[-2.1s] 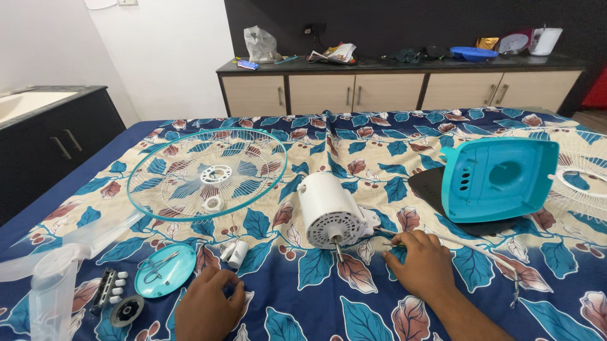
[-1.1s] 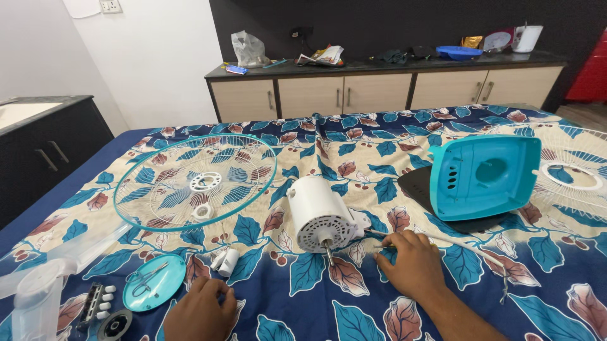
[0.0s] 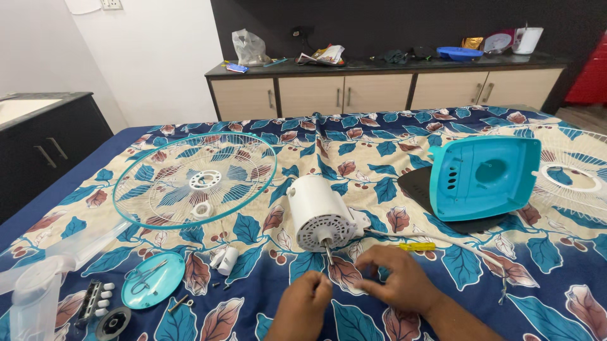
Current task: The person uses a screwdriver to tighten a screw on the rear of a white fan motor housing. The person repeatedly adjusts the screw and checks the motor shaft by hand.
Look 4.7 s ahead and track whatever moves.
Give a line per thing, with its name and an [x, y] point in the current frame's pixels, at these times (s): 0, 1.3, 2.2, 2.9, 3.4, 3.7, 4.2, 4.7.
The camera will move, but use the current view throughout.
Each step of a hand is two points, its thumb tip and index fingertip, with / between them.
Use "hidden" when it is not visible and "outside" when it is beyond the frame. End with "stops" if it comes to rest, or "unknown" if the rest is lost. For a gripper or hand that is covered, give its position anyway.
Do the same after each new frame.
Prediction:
left hand: [327, 283]/[326, 288] [324, 250]/[337, 246] [319, 241]/[319, 246] [301, 238]/[282, 212] [321, 243]/[283, 214] [323, 244]/[296, 217] [320, 254]/[324, 247] [319, 250]/[321, 245]
right hand: [357, 289]/[360, 269] [360, 271]/[359, 267] [350, 239]/[348, 235] [333, 252]/[349, 220] [329, 253]/[354, 212] [329, 254]/[350, 215] [340, 256]/[349, 216] [339, 255]/[347, 215]

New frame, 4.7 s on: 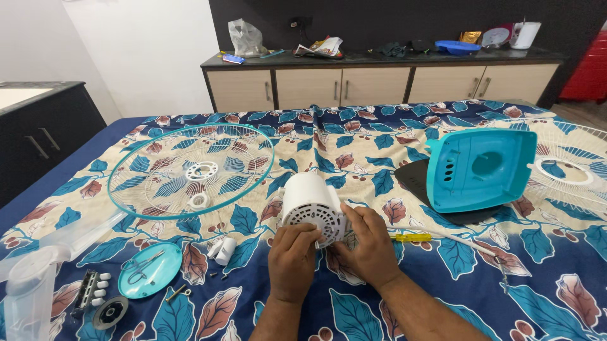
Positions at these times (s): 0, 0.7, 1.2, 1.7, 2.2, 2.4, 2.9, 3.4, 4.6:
white fan motor housing: [312, 207] [312, 207] [312, 202] [316, 206] [309, 199] [300, 202] [312, 201] stops
left hand: [316, 239]/[318, 233] [321, 240]/[324, 234] [319, 233]/[322, 228] [329, 234]/[289, 203] [324, 214]/[283, 203] [307, 216]/[288, 211] [327, 219]/[289, 206] [325, 226]/[286, 199] [319, 222]/[320, 218]
right hand: [335, 244]/[344, 204] [335, 245]/[346, 202] [333, 241]/[334, 220] [349, 226]/[350, 219] [350, 224]/[350, 219] [344, 226]/[347, 222] [338, 232]/[340, 233] [344, 226]/[346, 228] [349, 220]/[352, 219]

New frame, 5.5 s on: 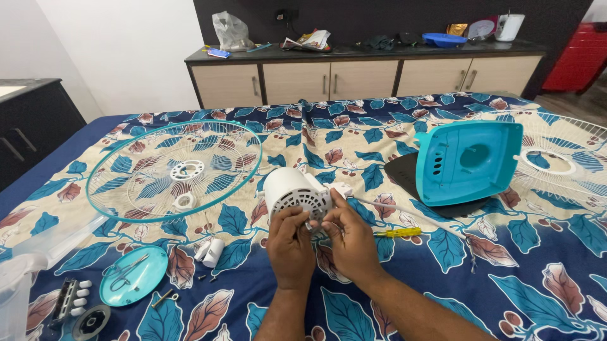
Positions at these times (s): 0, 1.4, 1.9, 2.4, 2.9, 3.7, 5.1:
white fan motor housing: [296, 197] [286, 201] [292, 203] [301, 207] [302, 205] [300, 206] [308, 204]
left hand: [311, 219]/[306, 214] [294, 213]/[286, 212] [306, 219]/[294, 215] [312, 227]/[297, 226] [315, 225]/[300, 231] [305, 219]/[298, 222] [307, 221]/[310, 204]
right hand: [323, 224]/[329, 221] [301, 230]/[298, 182] [311, 231]/[312, 185] [312, 233]/[325, 191] [318, 237]/[323, 193] [314, 240]/[322, 187] [321, 234]/[330, 190]

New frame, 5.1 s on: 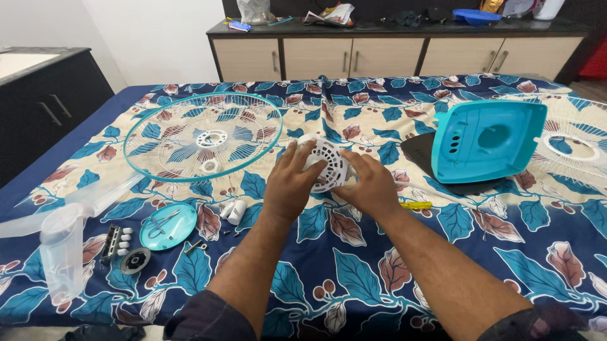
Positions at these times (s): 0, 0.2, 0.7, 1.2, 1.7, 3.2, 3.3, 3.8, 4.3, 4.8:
small metal screw: hidden hidden hidden hidden hidden [334, 161] [336, 161] [322, 164] stops
left hand: [320, 178]/[324, 162] [318, 176]/[325, 163] [325, 171]/[325, 166] [327, 168]/[327, 162] [328, 165]/[322, 160] stops
right hand: [333, 192]/[343, 151] [331, 192]/[342, 150] [334, 193]/[344, 151] [332, 197]/[345, 150] [359, 199]/[346, 189] [336, 164]/[336, 161] [338, 165]/[337, 160] [325, 170]/[327, 164] stops

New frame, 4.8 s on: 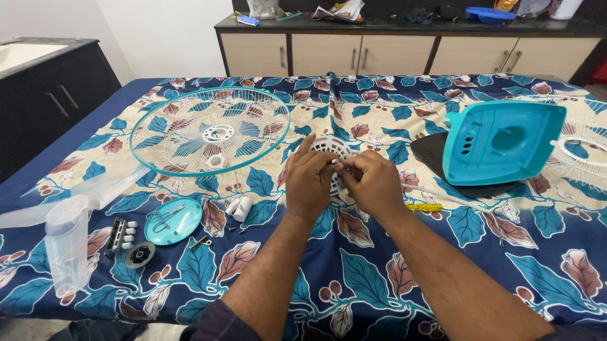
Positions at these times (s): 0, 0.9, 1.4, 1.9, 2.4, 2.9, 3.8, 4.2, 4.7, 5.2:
white fan motor housing: [331, 159] [332, 160] [337, 165] [333, 166] [334, 167] [334, 167] [335, 171] [328, 167] [329, 165] [331, 170]
yellow-handled screwdriver: [423, 207] [423, 207] [425, 207] [426, 207] [382, 185] [378, 178] [380, 185] [374, 212] [364, 225] [365, 230]
left hand: [341, 164]/[338, 160] [340, 165]/[338, 160] [346, 165]/[339, 162] [341, 165]/[335, 160] [340, 168]/[335, 164] [341, 168]/[335, 164] [342, 178]/[343, 174] [346, 199]/[350, 192] [340, 206]/[347, 198] [339, 210]/[328, 204]
right hand: [338, 169]/[342, 165] [338, 169]/[343, 166] [391, 181]/[391, 174] [420, 210]/[421, 199] [378, 195]/[378, 181] [368, 185]/[376, 173] [368, 187]/[382, 175] [363, 216]/[380, 209] [365, 217]/[355, 229] [367, 219]/[355, 225]

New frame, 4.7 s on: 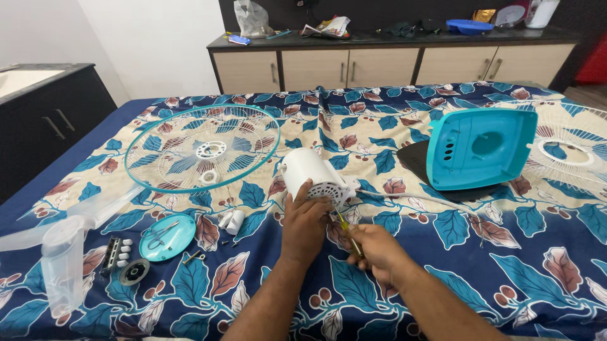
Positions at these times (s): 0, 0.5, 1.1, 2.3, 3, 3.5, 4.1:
yellow-handled screwdriver: [348, 233] [349, 238] [345, 226] [344, 227] [348, 230] [341, 220] [343, 221]
left hand: [326, 216]/[332, 208] [324, 220]/[315, 215] [363, 251]/[335, 227] [330, 219]/[335, 228] stops

